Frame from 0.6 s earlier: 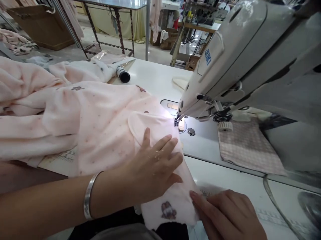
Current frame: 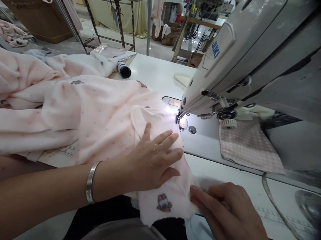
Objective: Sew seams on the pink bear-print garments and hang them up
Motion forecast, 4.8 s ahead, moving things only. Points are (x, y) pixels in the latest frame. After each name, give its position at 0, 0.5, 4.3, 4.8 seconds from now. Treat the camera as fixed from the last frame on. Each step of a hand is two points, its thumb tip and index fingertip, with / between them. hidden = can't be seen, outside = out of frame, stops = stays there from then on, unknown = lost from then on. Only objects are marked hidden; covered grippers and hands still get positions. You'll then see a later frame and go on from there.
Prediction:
pink bear-print garment: (118, 123) (113, 116) (119, 134) (126, 134)
left hand: (177, 169)/(180, 155) (170, 140)/(173, 126) (168, 118)/(169, 117) (176, 147)/(177, 129)
right hand: (200, 200)/(194, 188) (188, 172)/(177, 165) unknown

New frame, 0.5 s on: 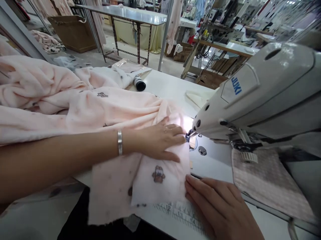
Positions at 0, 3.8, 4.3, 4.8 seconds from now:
pink bear-print garment: (125, 127) (128, 145) (135, 146) (137, 159)
left hand: (180, 160)/(183, 145) (179, 136)/(179, 134) (186, 169)/(187, 149) (187, 157)/(185, 148)

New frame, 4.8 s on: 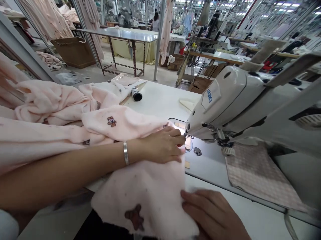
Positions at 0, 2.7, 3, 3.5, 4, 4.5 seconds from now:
pink bear-print garment: (138, 163) (115, 174) (118, 169) (124, 184) (133, 179) (133, 176)
left hand: (182, 159)/(181, 151) (179, 235)/(173, 237) (181, 209)/(183, 206) (153, 131)/(167, 137) (164, 137)/(169, 138) (159, 126)/(167, 125)

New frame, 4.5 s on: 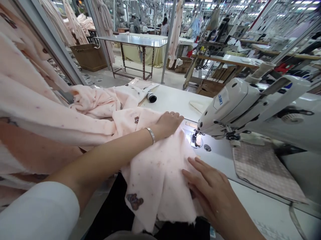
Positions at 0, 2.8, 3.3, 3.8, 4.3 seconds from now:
pink bear-print garment: (153, 163) (153, 163) (150, 173) (152, 177) (152, 177)
left hand: (174, 124)/(180, 124) (172, 161)/(177, 149) (170, 164)/(176, 150) stops

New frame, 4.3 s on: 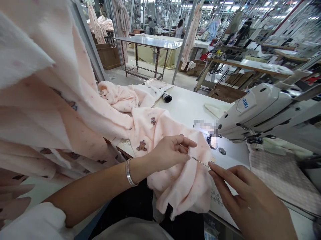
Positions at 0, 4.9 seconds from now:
pink bear-print garment: (171, 170) (163, 143)
left hand: (189, 158)/(195, 147) (227, 209)/(219, 207)

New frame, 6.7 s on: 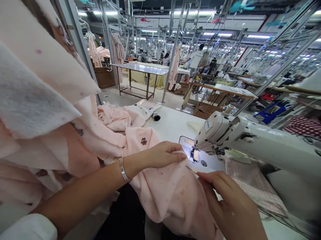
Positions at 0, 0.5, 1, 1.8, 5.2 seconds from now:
pink bear-print garment: (166, 180) (165, 188) (157, 179) (145, 169) (161, 164)
left hand: (187, 156)/(179, 161) (184, 165)/(183, 164) (180, 148)/(180, 149) (133, 121)/(133, 123) (194, 164)/(192, 160)
right hand: (205, 184)/(200, 179) (253, 203)/(239, 207) (215, 225)/(211, 209) (192, 189)/(175, 169) (202, 197)/(194, 191)

